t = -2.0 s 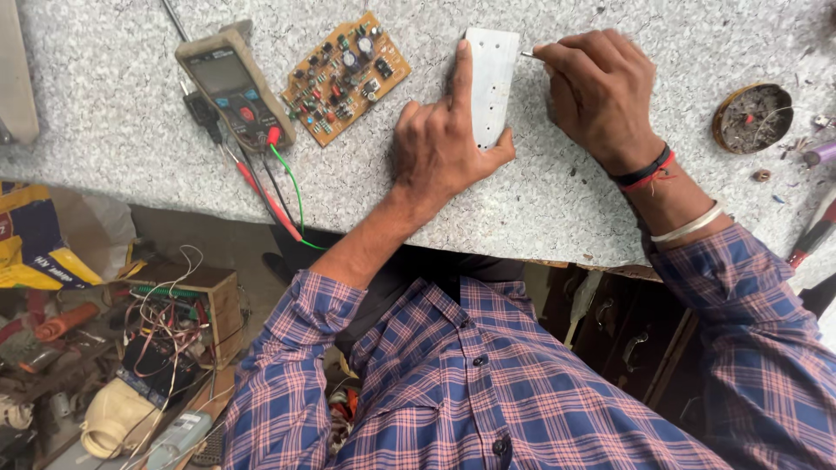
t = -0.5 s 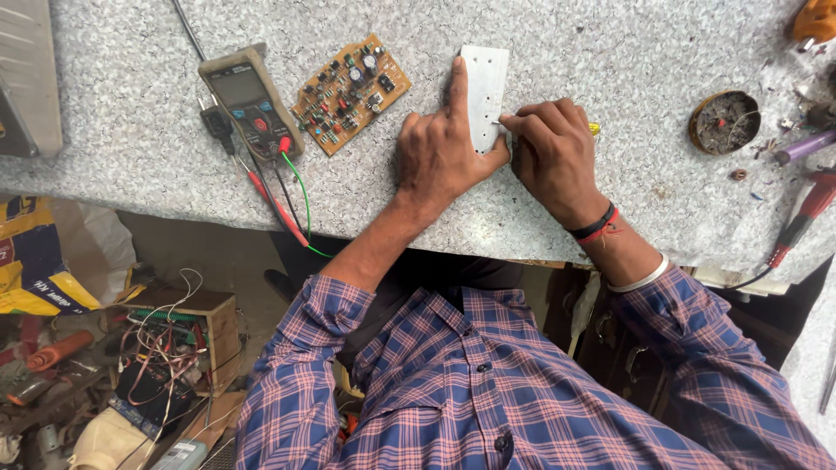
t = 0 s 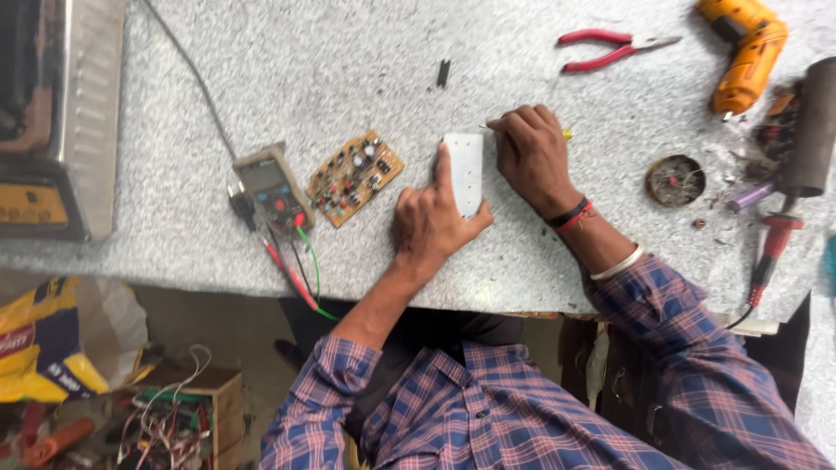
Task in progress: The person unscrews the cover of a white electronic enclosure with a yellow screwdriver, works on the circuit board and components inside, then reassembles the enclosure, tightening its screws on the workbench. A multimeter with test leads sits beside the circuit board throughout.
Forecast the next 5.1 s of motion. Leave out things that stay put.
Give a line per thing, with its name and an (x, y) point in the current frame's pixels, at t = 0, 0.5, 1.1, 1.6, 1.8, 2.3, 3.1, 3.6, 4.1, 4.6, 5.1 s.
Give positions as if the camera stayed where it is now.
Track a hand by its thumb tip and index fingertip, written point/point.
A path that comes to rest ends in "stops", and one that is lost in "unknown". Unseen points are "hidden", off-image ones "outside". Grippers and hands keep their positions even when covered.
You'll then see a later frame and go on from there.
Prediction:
white metal enclosure plate: (464, 172) (467, 174) (457, 168) (450, 166) (454, 167) (463, 175) (469, 189) (473, 190) (478, 197) (478, 200) (480, 204)
yellow screwdriver: (533, 131) (520, 142) (535, 147) (548, 150) (578, 123) (537, 158) (535, 164) (535, 162) (530, 166) stops
left hand: (483, 207)/(437, 144) (483, 208)/(439, 145) (475, 198)/(428, 136) (464, 198)/(423, 132) (470, 199)/(422, 131) (485, 209)/(440, 136) (511, 247)/(441, 137) (515, 245)/(452, 138) (517, 258)/(461, 143) (515, 254)/(464, 146) (518, 262)/(467, 153)
right hand: (503, 133)/(493, 128) (508, 150)/(494, 140) (514, 138)/(507, 131) (559, 119)/(547, 91) (586, 108)/(564, 73) (520, 148)/(491, 147) (507, 157)/(483, 152) (503, 152)/(485, 148) (494, 158)/(483, 153) (498, 162)/(488, 155) (494, 165)/(496, 157)

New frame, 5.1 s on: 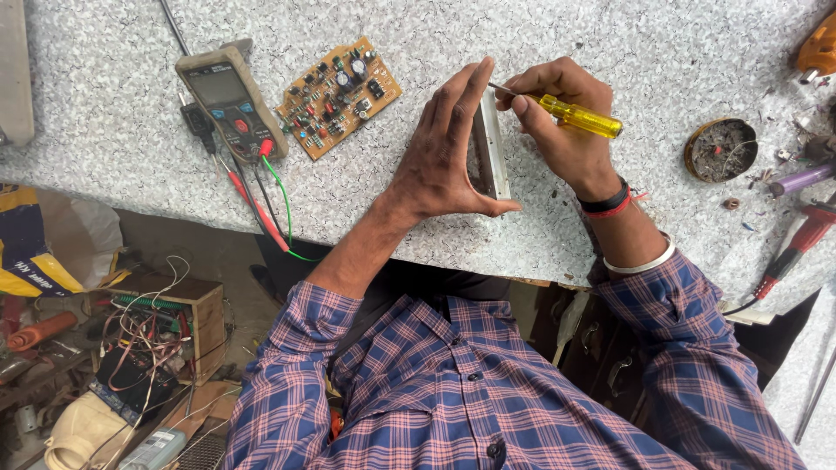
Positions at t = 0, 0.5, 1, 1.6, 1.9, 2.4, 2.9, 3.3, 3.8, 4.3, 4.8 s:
yellow screwdriver: (560, 110) (559, 110) (561, 107) (559, 113) (559, 114) (562, 115) (563, 111) (553, 132) (574, 170) (582, 144) (566, 129)
left hand: (520, 216)/(484, 77) (519, 215)/(486, 76) (519, 218)/(488, 79) (518, 220)/(488, 82) (517, 220)/(489, 84) (516, 221)/(490, 86) (519, 223)/(493, 86) (518, 222)/(491, 84) (519, 221)/(489, 82) (518, 215)/(491, 77) (508, 211)/(508, 106)
right hand: (513, 97)/(517, 86) (513, 96)/(516, 87) (515, 95)/(518, 82) (510, 102)/(511, 91) (512, 101)/(512, 92) (516, 102)/(514, 92) (514, 96)/(515, 85) (514, 105)/(513, 103) (532, 162)/(529, 166) (536, 165)/(529, 171) (525, 123)/(523, 123)

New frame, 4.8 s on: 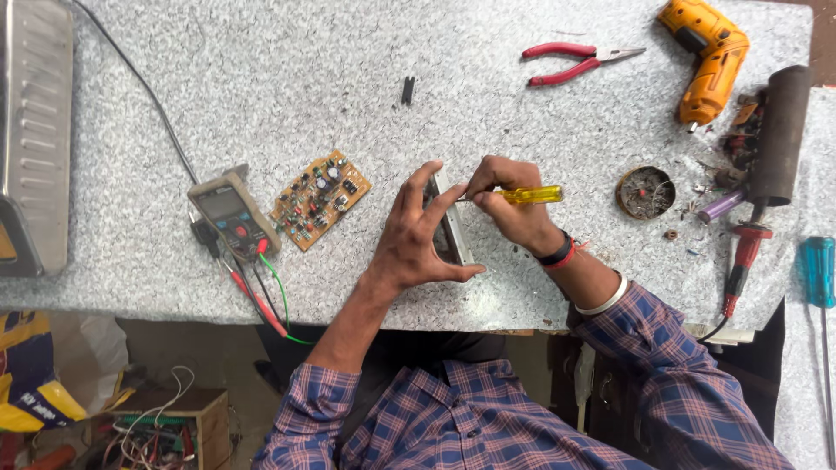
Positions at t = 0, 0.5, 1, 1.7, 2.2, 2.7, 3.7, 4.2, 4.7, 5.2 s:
left hand: (483, 273)/(463, 185) (480, 272)/(458, 198) (479, 274)/(466, 210) (479, 270)/(466, 209) stops

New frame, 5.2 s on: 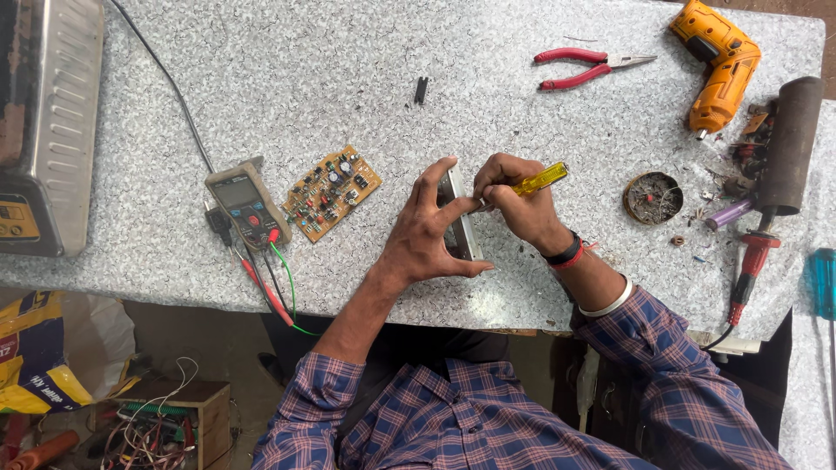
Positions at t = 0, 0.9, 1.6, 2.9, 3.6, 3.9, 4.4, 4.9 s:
right hand: (493, 192)/(483, 193) (501, 170)/(467, 192) (490, 176)/(458, 181) (492, 182)/(454, 169) (502, 163)/(458, 165) (495, 174)/(454, 172) (491, 186)/(454, 176) (488, 173)/(451, 175)

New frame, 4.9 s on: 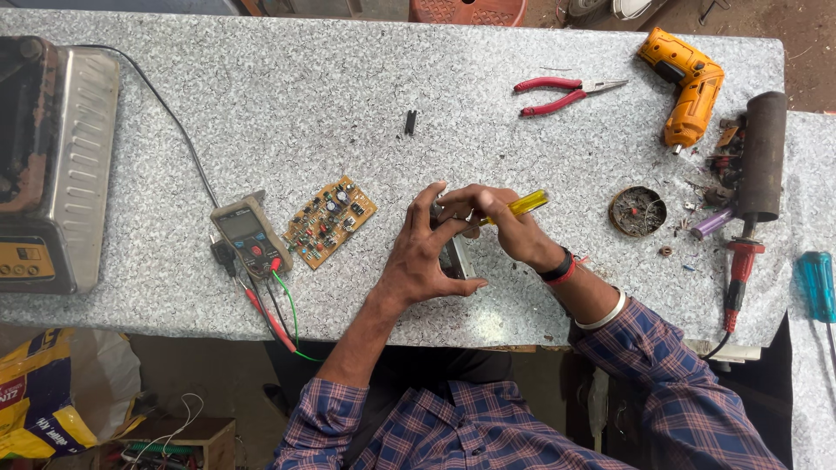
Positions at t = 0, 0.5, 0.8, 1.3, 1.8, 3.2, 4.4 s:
yellow screwdriver: (512, 210) (507, 216) (507, 213) (516, 207) (517, 202) (488, 218) (500, 215)
right hand: (478, 197)/(444, 200) (478, 214)/(442, 205) (480, 209)/(443, 204) (489, 204)/(450, 202) (483, 189)/(447, 200) (463, 227)/(429, 195) (462, 222)/(431, 194)

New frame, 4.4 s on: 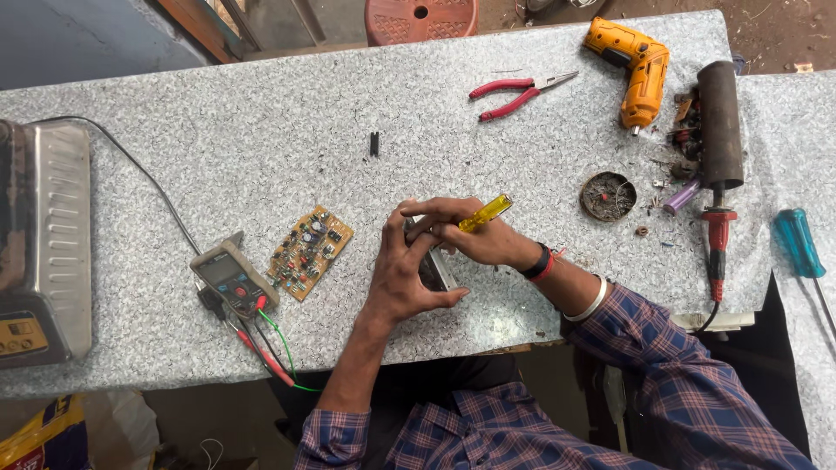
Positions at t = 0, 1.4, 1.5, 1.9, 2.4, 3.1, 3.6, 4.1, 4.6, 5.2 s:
yellow screwdriver: (474, 221) (480, 220) (477, 220) (481, 218) (478, 218) (455, 215) (456, 199) (465, 196) (446, 182) (452, 190)
left hand: (466, 293)/(445, 227) (470, 292)/(448, 225) (469, 292)/(448, 225) (470, 291)/(449, 223) (468, 290)/(446, 224) (457, 298)/(432, 220) (460, 286)/(434, 216) (464, 293)/(433, 215) (463, 295)/(413, 211) (465, 299)/(427, 225)
right hand: (439, 233)/(404, 210) (446, 230)/(410, 209) (438, 225)/(409, 207) (436, 221)/(408, 210) (436, 226)/(410, 213) (415, 223)/(400, 219) (412, 206)/(404, 214) (423, 203)/(417, 217) (411, 192)/(405, 215) (413, 200)/(407, 221)

